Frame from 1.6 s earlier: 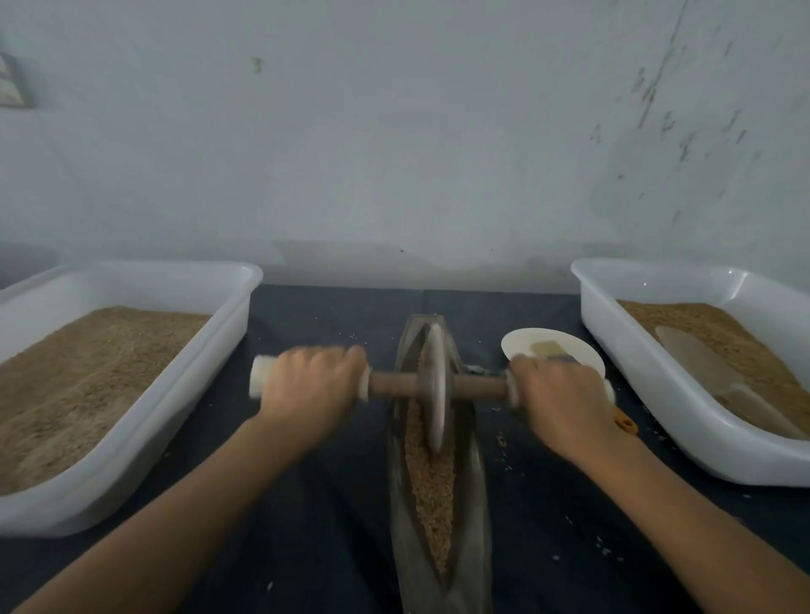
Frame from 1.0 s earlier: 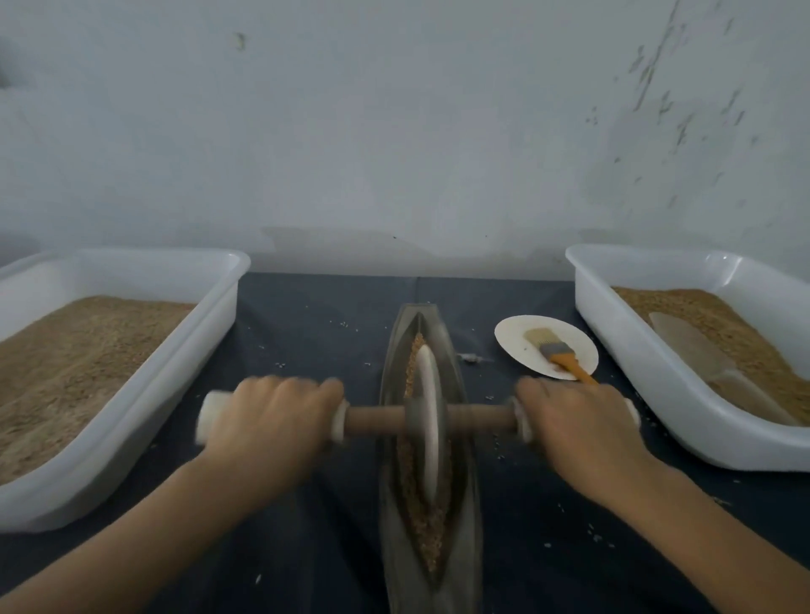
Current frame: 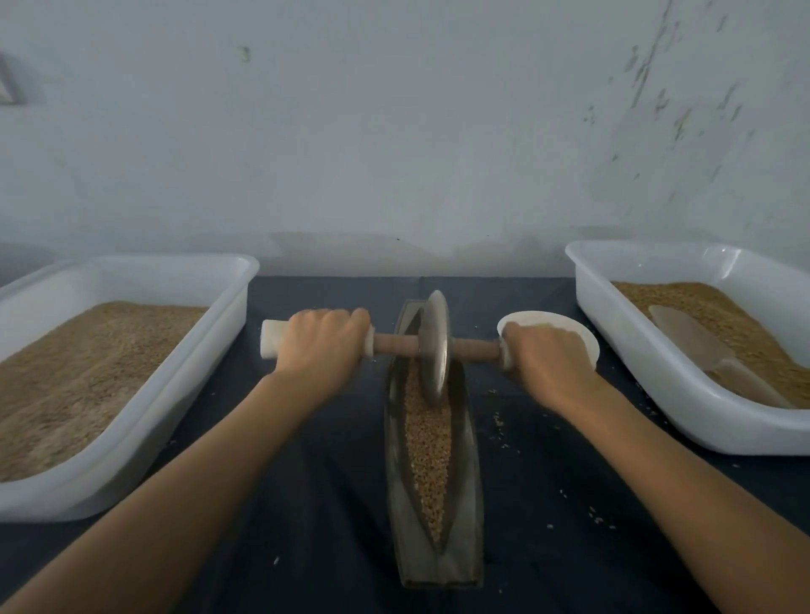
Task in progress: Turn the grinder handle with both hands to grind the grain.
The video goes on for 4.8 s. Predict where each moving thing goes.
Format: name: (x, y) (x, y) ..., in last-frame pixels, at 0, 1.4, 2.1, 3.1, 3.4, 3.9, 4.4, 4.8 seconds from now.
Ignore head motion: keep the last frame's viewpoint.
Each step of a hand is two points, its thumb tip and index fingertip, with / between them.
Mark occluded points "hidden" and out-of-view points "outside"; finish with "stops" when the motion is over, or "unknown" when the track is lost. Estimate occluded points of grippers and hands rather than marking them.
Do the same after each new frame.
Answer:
metal grinding wheel with wooden axle handle: (435, 347) (422, 342) (426, 328) (438, 442) (428, 325) (427, 424) (435, 439) (419, 340)
left hand: (357, 342)/(353, 333) (349, 344)/(342, 336) (349, 333)/(342, 326) (327, 416)/(313, 437) (349, 320)/(346, 312) (322, 448)/(320, 424) (330, 440)/(319, 435) (354, 337)/(347, 334)
right hand: (515, 359)/(518, 350) (511, 341)/(511, 331) (512, 338)/(513, 328) (565, 479)/(553, 439) (506, 330)/(511, 325) (548, 400)/(543, 397) (561, 462)/(558, 437) (500, 335)/(498, 322)

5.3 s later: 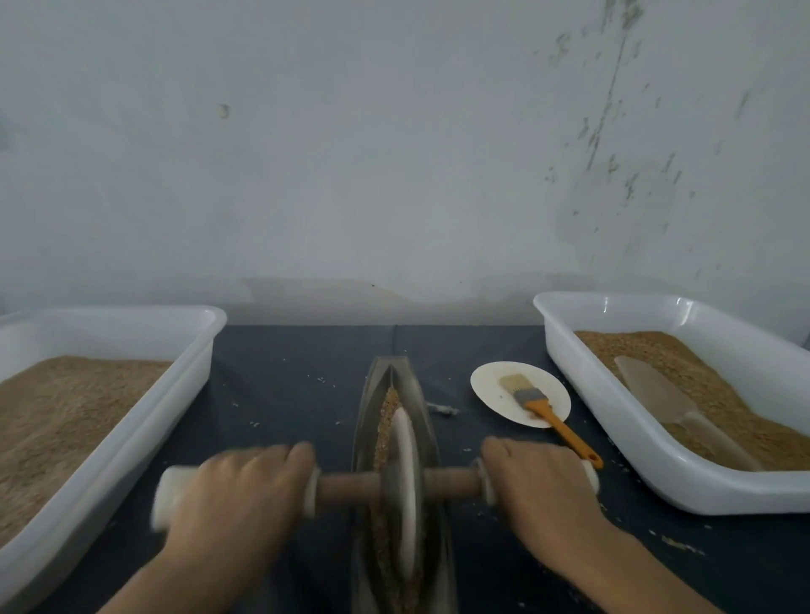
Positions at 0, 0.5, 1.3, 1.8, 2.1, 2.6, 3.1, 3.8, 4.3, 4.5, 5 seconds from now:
metal grinding wheel with wooden axle handle: (404, 487) (394, 536) (413, 517) (403, 458) (402, 465) (407, 519) (401, 409) (399, 418) (394, 395) (402, 444) (397, 401)
left hand: (283, 526)/(291, 487) (286, 555)/(269, 548) (270, 550)/(276, 528) (300, 475)/(301, 464) (304, 484)/(302, 463) (283, 534)/(281, 522) (319, 412)/(316, 399) (311, 433)/(309, 420) (319, 395)/(315, 389) (306, 441)/(307, 431) (319, 396)/(316, 390)
right hand: (494, 483)/(488, 460) (526, 484)/(524, 507) (526, 570)/(506, 513) (504, 493)/(494, 470) (504, 486)/(493, 458) (530, 538)/(518, 510) (477, 418)/(478, 404) (490, 437)/(488, 425) (481, 390)/(478, 378) (499, 459)/(492, 444) (487, 403)/(482, 388)

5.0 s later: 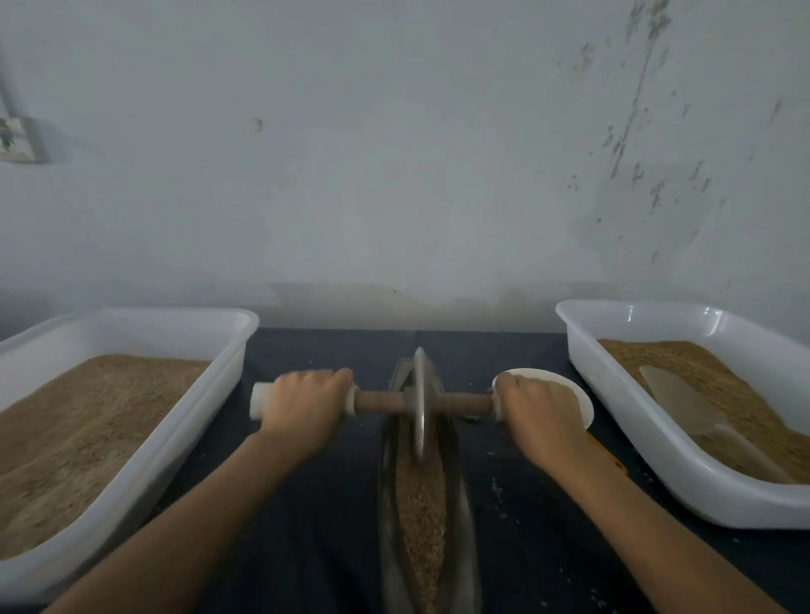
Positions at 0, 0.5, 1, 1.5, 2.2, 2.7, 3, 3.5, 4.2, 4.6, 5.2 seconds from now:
metal grinding wheel with wooden axle handle: (420, 404) (429, 489) (428, 490) (419, 415) (418, 414) (414, 403) (423, 448) (419, 390) (415, 389) (435, 517) (428, 500)
left hand: (346, 397)/(344, 390) (327, 496)/(329, 488) (329, 513)/(333, 486) (351, 412)/(348, 406) (348, 420)/(341, 414) (344, 408)/(336, 401) (329, 463)/(327, 450) (349, 391)/(343, 384) (344, 393)/(341, 385) (323, 509)/(314, 511) (325, 508)/(311, 501)
right hand: (509, 408)/(504, 393) (518, 484)/(517, 462) (546, 527)/(538, 496) (504, 418)/(498, 401) (509, 430)/(501, 413) (505, 402)/(501, 389) (525, 475)/(523, 456) (491, 387)/(495, 376) (495, 389)/(496, 381) (523, 494)/(516, 477) (541, 538)/(537, 499)

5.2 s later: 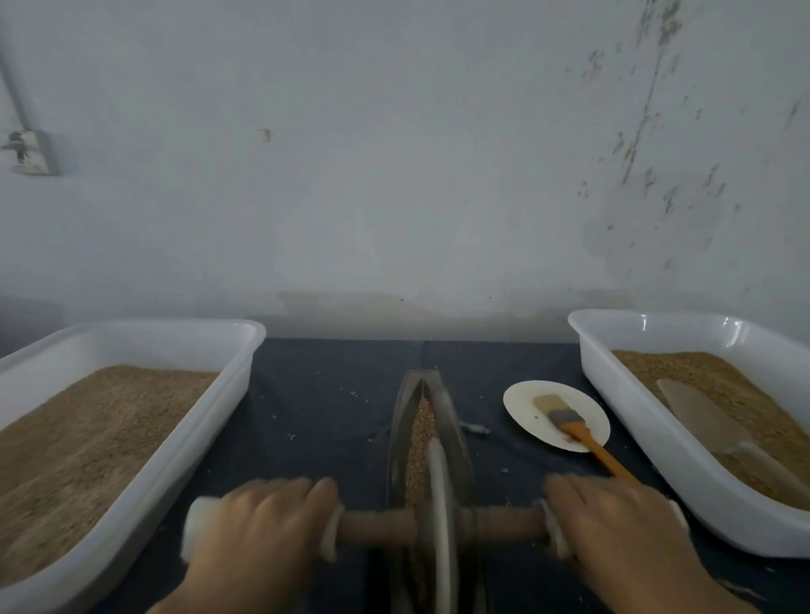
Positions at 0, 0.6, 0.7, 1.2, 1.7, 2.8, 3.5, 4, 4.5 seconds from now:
metal grinding wheel with wooden axle handle: (439, 527) (436, 490) (444, 542) (434, 431) (424, 434) (438, 547) (438, 552) (436, 444) (431, 407)
left hand: (332, 535)/(318, 528) (343, 490)/(332, 482) (336, 529)/(324, 518) (353, 442)/(351, 430) (355, 430)/(353, 424) (353, 531)/(336, 523) (323, 584)/(312, 560) (352, 454)/(347, 443) (358, 404)/(354, 401)
right hand: (559, 568)/(555, 527) (542, 510)/(540, 495) (557, 553)/(548, 521) (521, 455)/(515, 440) (509, 439)/(503, 420) (551, 577)/(540, 535) (574, 590)/(554, 551) (523, 482)/(520, 466) (502, 411)/(510, 407)

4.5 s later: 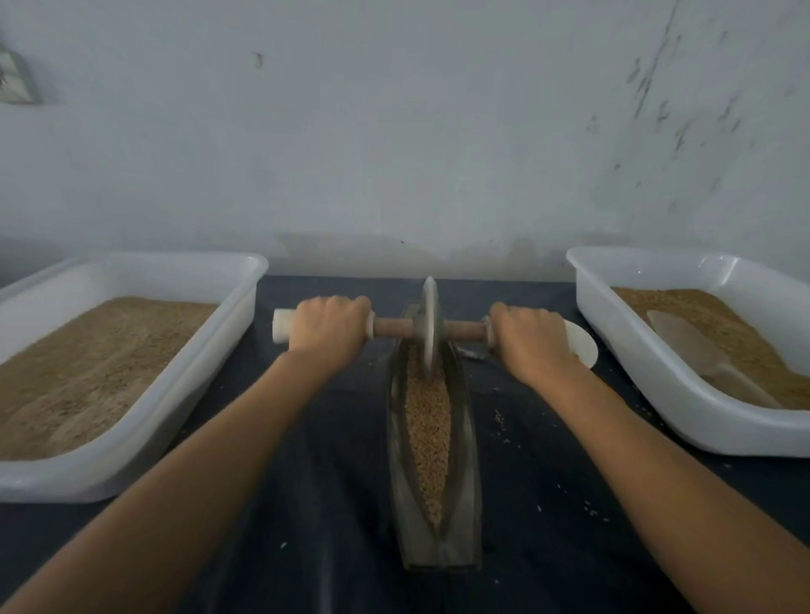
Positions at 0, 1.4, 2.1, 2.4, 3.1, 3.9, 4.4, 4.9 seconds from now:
metal grinding wheel with wooden axle handle: (429, 328) (426, 328) (426, 333) (438, 437) (445, 438) (443, 436) (435, 418) (425, 335)
left hand: (360, 324)/(356, 322) (358, 330)/(354, 326) (361, 332)/(355, 329) (320, 451)/(327, 432) (330, 421)/(333, 421) (322, 454)/(332, 423) (337, 436)/(335, 417) (358, 339)/(348, 338)
right hand: (496, 333)/(504, 328) (497, 334)/(505, 327) (499, 339)/(499, 326) (552, 471)/(542, 440) (547, 487)/(539, 443) (552, 476)/(541, 434) (541, 430)/(533, 410) (508, 344)/(504, 331)

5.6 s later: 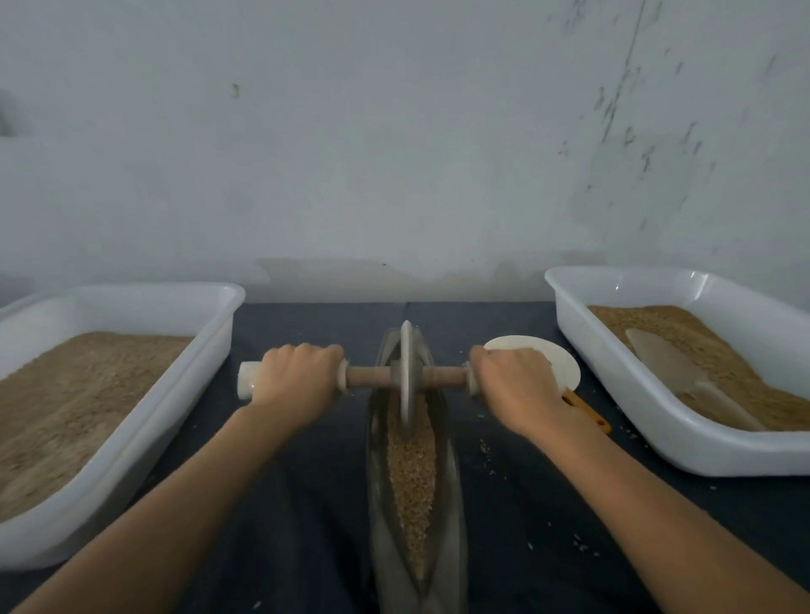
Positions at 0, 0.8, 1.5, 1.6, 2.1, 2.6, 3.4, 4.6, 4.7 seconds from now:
metal grinding wheel with wooden axle handle: (408, 377) (414, 426) (421, 423) (418, 462) (415, 394) (401, 362) (416, 385) (406, 366) (406, 359)
left hand: (339, 372)/(330, 368) (322, 447)/(315, 430) (330, 434)/(327, 418) (317, 481)/(314, 457) (334, 408)/(330, 393) (341, 361)/(335, 360) (339, 387)/(335, 375) (335, 372)/(327, 369) (338, 368)/(331, 362)
right hand: (486, 381)/(483, 366) (505, 442)/(499, 420) (506, 455)/(503, 436) (530, 506)/(518, 469) (491, 413)/(494, 402) (484, 361)/(479, 347) (488, 399)/(486, 384) (480, 362)/(478, 348) (479, 363)/(479, 351)

